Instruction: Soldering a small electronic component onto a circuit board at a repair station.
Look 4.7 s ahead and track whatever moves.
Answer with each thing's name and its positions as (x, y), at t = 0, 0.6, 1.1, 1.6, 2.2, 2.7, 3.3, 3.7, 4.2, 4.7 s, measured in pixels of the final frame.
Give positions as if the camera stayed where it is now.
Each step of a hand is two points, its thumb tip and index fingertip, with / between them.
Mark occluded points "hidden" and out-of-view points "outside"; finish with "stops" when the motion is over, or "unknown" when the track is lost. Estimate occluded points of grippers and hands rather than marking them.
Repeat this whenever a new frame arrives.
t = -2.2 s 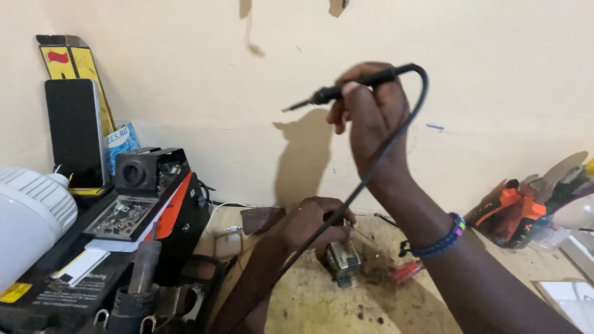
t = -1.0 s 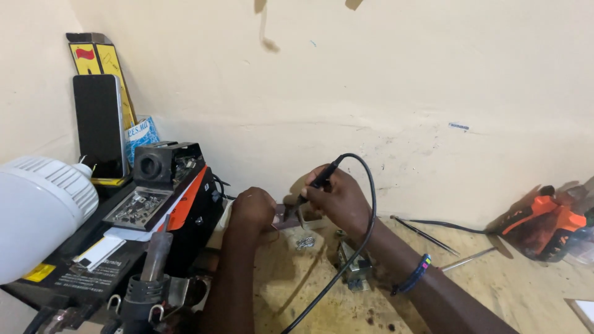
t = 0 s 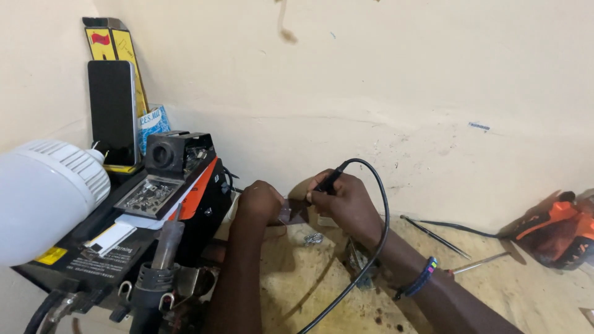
black corded soldering iron: (321, 186) (327, 183) (375, 177) (388, 187) (374, 196) (408, 174) (427, 185) (425, 187) (419, 190) (420, 189)
left hand: (273, 206)/(282, 205) (275, 205)/(284, 207) (274, 205)/(279, 204) (272, 201)/(275, 206) (275, 201)/(276, 210) (313, 192)/(314, 195) (355, 235)/(360, 232) (354, 234)/(340, 238) (346, 230)/(346, 226) (352, 211)/(353, 209)
right hand: (309, 192)/(309, 187) (322, 188)/(316, 184) (385, 167)/(384, 169) (397, 180)/(399, 181) (366, 198)/(370, 188) (413, 170)/(420, 160) (427, 177)/(427, 173) (423, 179)/(423, 175) stops

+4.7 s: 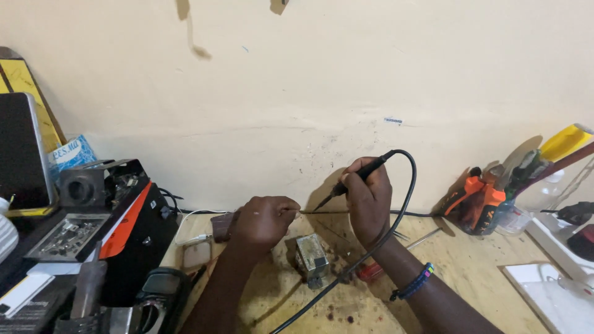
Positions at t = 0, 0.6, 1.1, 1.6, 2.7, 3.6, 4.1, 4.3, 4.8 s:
black corded soldering iron: (349, 183) (356, 187) (355, 184) (356, 185) (347, 194) (342, 197) stops
left hand: (295, 212)/(298, 210) (304, 216)/(302, 200) (300, 214)/(305, 199) (292, 202)/(297, 201) stops
right hand: (348, 176)/(349, 171) (361, 180)/(366, 174) (348, 176)/(365, 171) (344, 182)/(360, 175) (344, 197)/(351, 190) (330, 202)/(337, 195) (336, 200)/(344, 195) (333, 200)/(339, 195) (332, 200)/(339, 195)

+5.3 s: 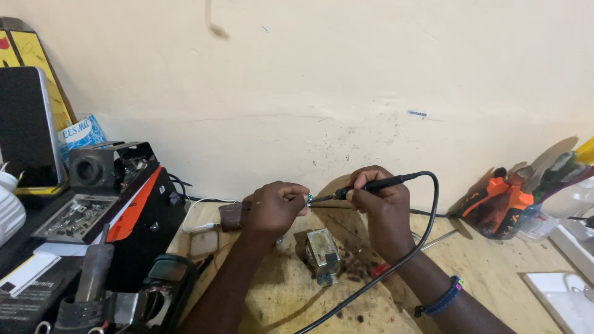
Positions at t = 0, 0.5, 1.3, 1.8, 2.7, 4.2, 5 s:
right hand: (347, 193)/(355, 189) (345, 195)/(354, 190) (343, 198)/(351, 193) (343, 199)/(351, 196) (343, 200)/(351, 197) (341, 204)/(342, 201) (346, 199)/(354, 194)

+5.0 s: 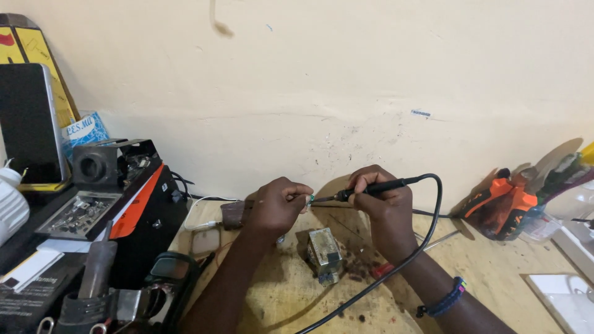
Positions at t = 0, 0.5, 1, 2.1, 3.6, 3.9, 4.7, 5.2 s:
black corded soldering iron: (359, 191) (357, 193) (362, 188) (371, 189) (376, 184) (371, 186) stops
small round green circuit board: (311, 199) (311, 200) (310, 197) (341, 195) (317, 193) stops
left hand: (302, 193)/(311, 188) (304, 194)/(310, 189) (302, 191)/(309, 185) (332, 193)/(340, 180) (306, 189)/(312, 182) stops
right hand: (349, 198)/(357, 193) (345, 200)/(353, 197) (352, 192)/(360, 188) (354, 189)/(361, 184) (372, 189)/(379, 180) (367, 192)/(375, 182) stops

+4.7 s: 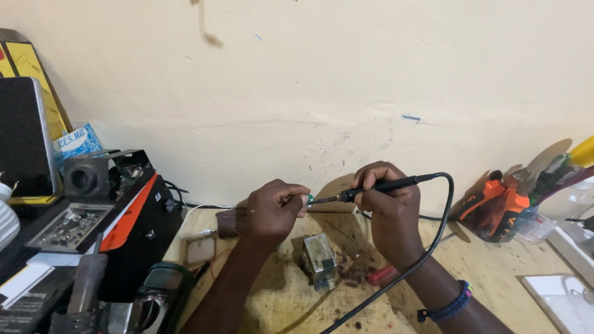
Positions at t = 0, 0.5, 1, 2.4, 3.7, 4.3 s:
right hand: (357, 197)/(365, 188) (356, 198)/(365, 189) (356, 197)/(365, 188) (355, 198)/(363, 189) (366, 191)/(374, 183) (365, 188)/(373, 182)

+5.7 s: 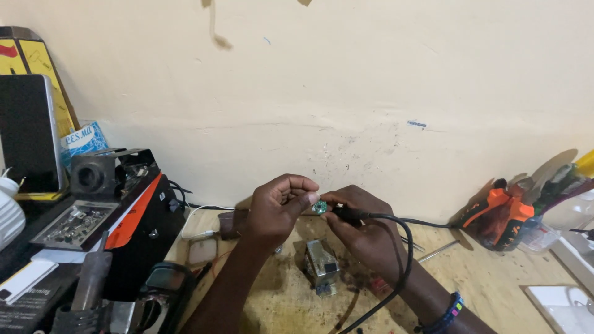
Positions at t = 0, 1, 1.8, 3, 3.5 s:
small round green circuit board: (319, 207) (323, 204) (326, 197) stops
right hand: (326, 210)/(320, 197) (329, 209)/(325, 198) (332, 204)/(332, 197) stops

